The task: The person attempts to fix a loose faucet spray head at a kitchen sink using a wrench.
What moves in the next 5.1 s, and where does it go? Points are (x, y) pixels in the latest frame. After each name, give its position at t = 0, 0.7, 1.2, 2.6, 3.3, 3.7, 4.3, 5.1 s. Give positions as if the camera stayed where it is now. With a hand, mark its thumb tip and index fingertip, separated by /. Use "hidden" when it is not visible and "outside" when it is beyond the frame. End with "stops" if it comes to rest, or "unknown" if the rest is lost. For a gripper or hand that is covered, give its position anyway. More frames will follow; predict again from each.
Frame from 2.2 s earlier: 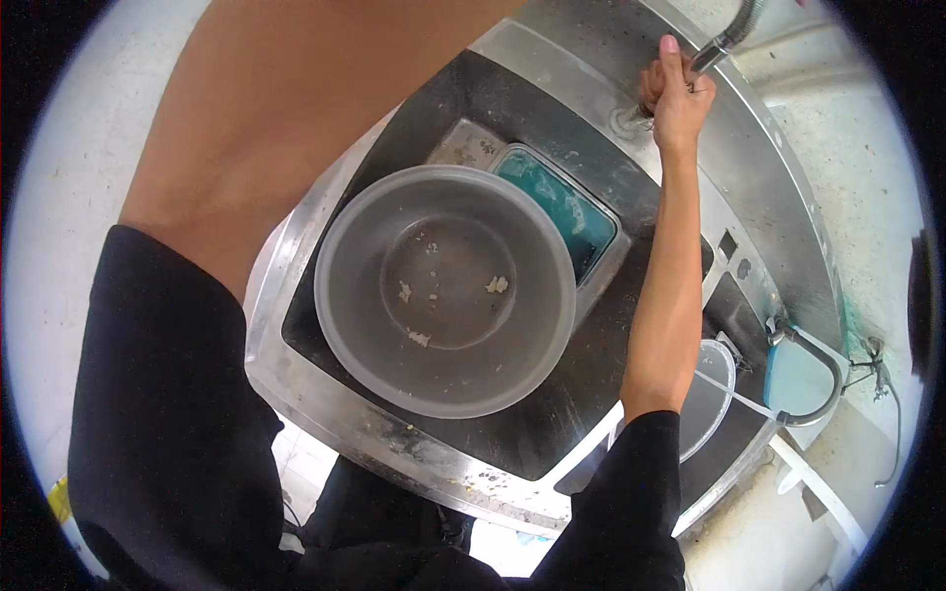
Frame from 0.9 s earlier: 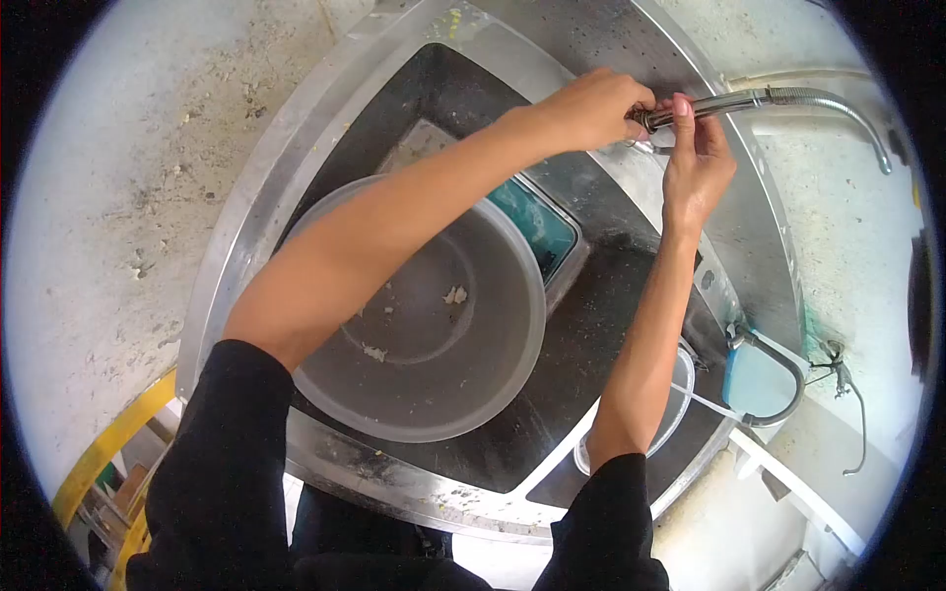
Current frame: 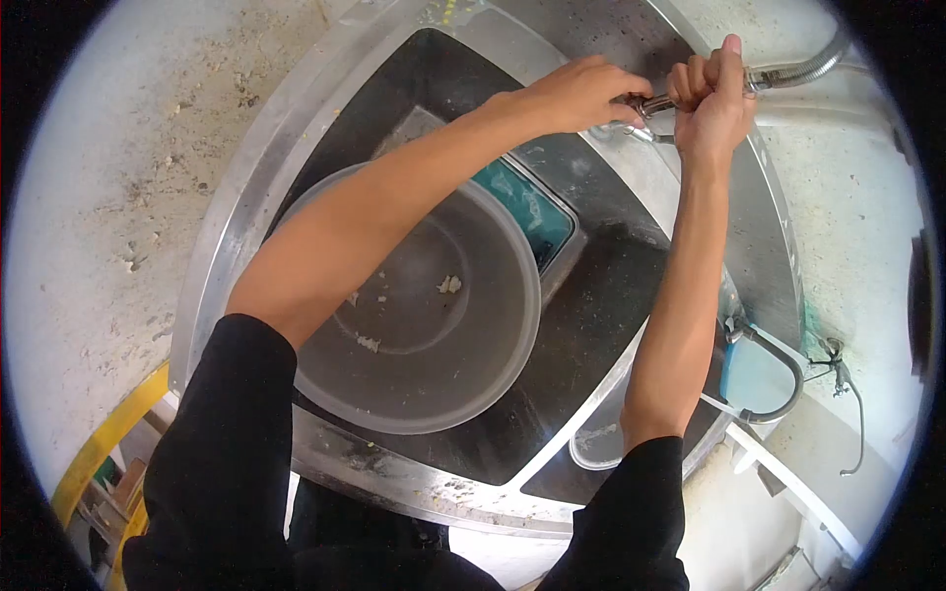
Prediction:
flexible metal faucet spout: (760, 81) (774, 96) (783, 115) (758, 370) (754, 380) (753, 391) (745, 403) (725, 385)
left hand: (640, 126)/(645, 93) (675, 108)/(676, 99) (700, 112)/(704, 103) (634, 143)/(644, 113) (622, 140)/(622, 117) (618, 144)/(628, 114) (617, 149)/(629, 117) (620, 133)/(624, 114)
right hand: (730, 38)/(724, 95) (752, 48)/(742, 99) (795, 75)/(779, 126) (779, 376)/(746, 393) (766, 381)/(733, 401) (766, 392)/(732, 411) (753, 403)/(720, 418) (732, 385)/(698, 400)

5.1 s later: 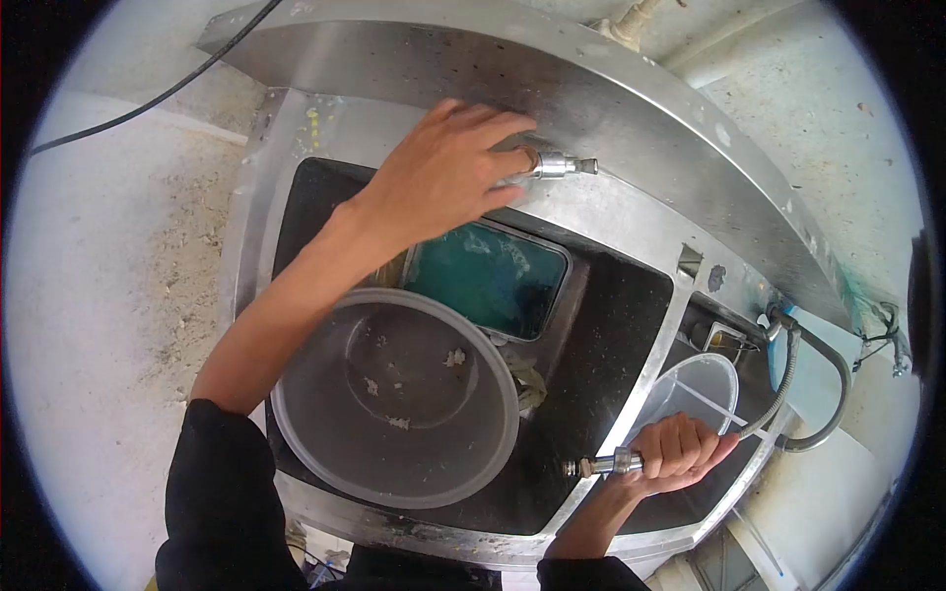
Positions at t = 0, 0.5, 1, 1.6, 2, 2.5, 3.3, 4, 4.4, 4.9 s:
flexible metal faucet spout: (730, 439) (728, 436) (723, 439) (726, 383) (738, 362) (720, 301) (684, 129) (659, 95) (642, 53) (686, 118)
left hand: (517, 189)/(515, 161) (513, 202)/(511, 171) (514, 191)/(513, 165) (519, 180)/(515, 163) (511, 175)/(514, 130) (534, 183)/(528, 147) (537, 180)/(526, 147) (554, 174)/(543, 126) (549, 171)/(535, 120) (544, 194)/(498, 115)
right hand: (740, 437)/(695, 463) (740, 436)/(695, 462) (733, 435)/(689, 463) (756, 388)/(716, 414) (765, 367)/(722, 394) (790, 286)/(713, 308) (704, 58)/(662, 146) (614, 12)/(602, 123) (611, 55)/(556, 63) (714, 66)/(683, 86)

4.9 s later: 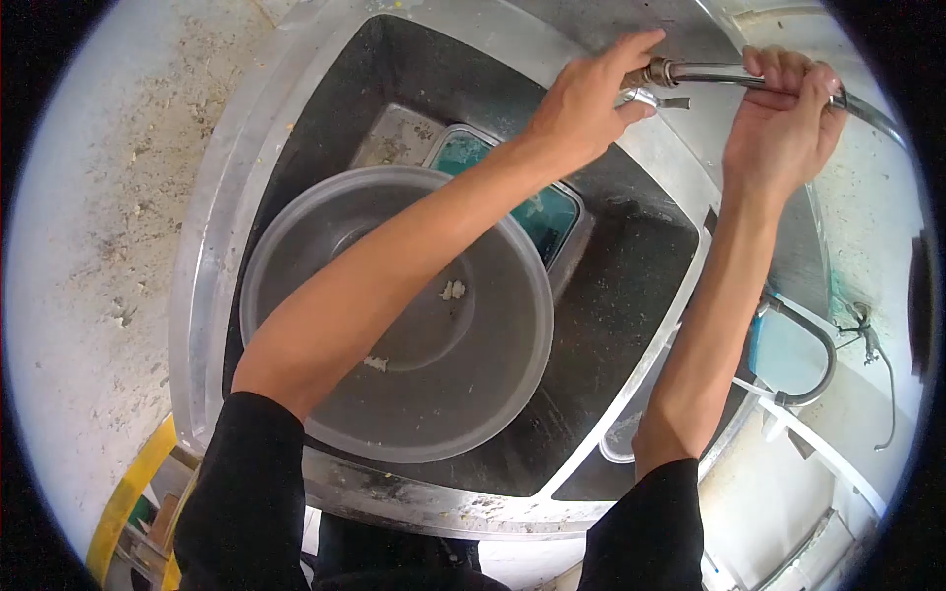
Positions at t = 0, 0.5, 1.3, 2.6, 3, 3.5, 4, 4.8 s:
flexible metal faucet spout: (801, 87) (796, 116) (769, 40) hidden (835, 55) (800, 39) (820, 52) (806, 62)
left hand: (655, 108)/(653, 29) (683, 97)/(686, 44) (655, 89)/(655, 53) (740, 62)/(731, 40) (759, 79)/(738, 74) (750, 89)/(737, 84) (736, 124)/(720, 102) (718, 85)/(697, 84)
right hand: (822, 69)/(805, 70) (819, 110)/(808, 115) outside/(756, 40) unknown

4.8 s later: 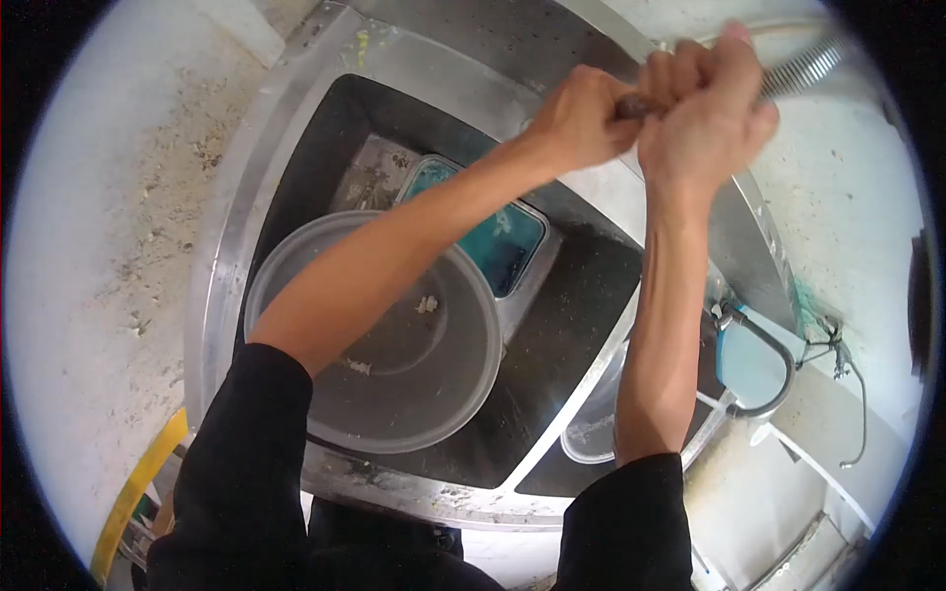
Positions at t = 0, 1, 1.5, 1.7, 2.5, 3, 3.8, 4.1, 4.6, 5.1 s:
flexible metal faucet spout: (732, 92) (689, 92) (699, 82) (698, 83) (687, 77) (707, 89) (685, 81) (686, 79) (692, 84) (697, 87)
left hand: (642, 124)/(623, 124) (579, 134)/(594, 96) (579, 130)/(573, 100) (571, 128)/(581, 97) (568, 135)/(564, 117) (539, 113)/(543, 84) (634, 83)/(634, 57) (574, 137)/(575, 104) (567, 130)/(561, 112) (555, 123)/(554, 104)
right hand: (727, 31)/(720, 95) (743, 19)/(726, 74) (739, 13)/(725, 62) (735, 8)/(721, 61) (678, 96)/(692, 94) (568, 129)/(584, 123) (557, 128)/(581, 114) (563, 137)/(575, 113) (565, 133)/(564, 110) (565, 125)/(564, 119)

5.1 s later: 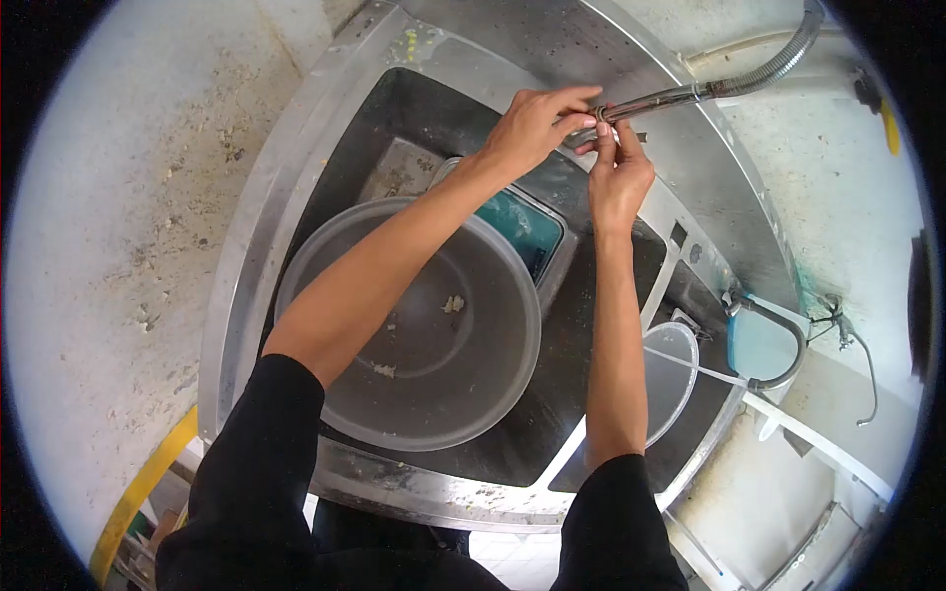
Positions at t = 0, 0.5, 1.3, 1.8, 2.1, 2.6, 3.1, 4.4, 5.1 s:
flexible metal faucet spout: (709, 90) (712, 91) (718, 90) (721, 87) (720, 85) (737, 92) (726, 95) stops
left hand: (594, 120)/(591, 104) (755, 116)/(735, 80) (777, 70)/(709, 97) (777, 72)/(705, 97) (776, 70)/(709, 100) (747, 64)/(719, 108) (693, 113)/(692, 93) (721, 134)/(702, 105) (723, 109)/(705, 89)
right hand: (601, 123)/(598, 118) (595, 127)/(597, 117) (595, 117)/(609, 114) (586, 126)/(600, 118) (596, 125)/(611, 117) (782, 138)/(772, 117) (842, 100)/(829, 87) unknown

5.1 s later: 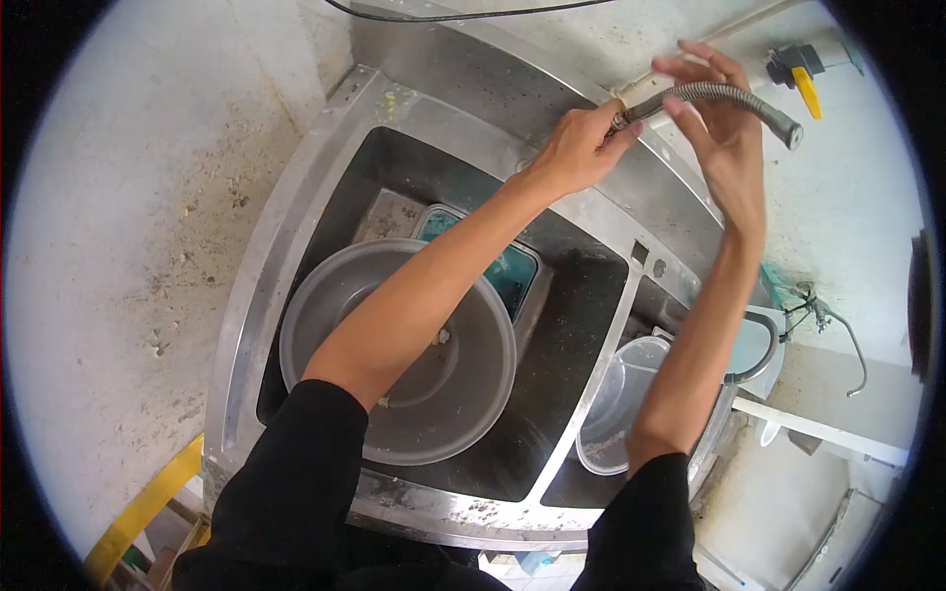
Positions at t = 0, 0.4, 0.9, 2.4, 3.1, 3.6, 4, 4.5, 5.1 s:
flexible metal faucet spout: (636, 112) (641, 112) (636, 109) (631, 114) (647, 106) (629, 120) (631, 112) (618, 118) (612, 127)
left hand: (642, 129)/(630, 115) (632, 128)/(628, 115) (635, 129)/(625, 125) (632, 130)/(603, 143) (629, 135)/(594, 147) (629, 145)/(613, 146) (625, 144)/(617, 140) (625, 143)/(613, 132) (624, 142)/(614, 143)
right hand: (709, 70)/(703, 61) (648, 125)/(652, 105) (658, 131)/(692, 68) (677, 126)/(689, 63) (728, 128)/(705, 70) (578, 128)/(593, 115) (546, 181)/(563, 176) (574, 181)/(576, 142) (561, 149)/(610, 103)

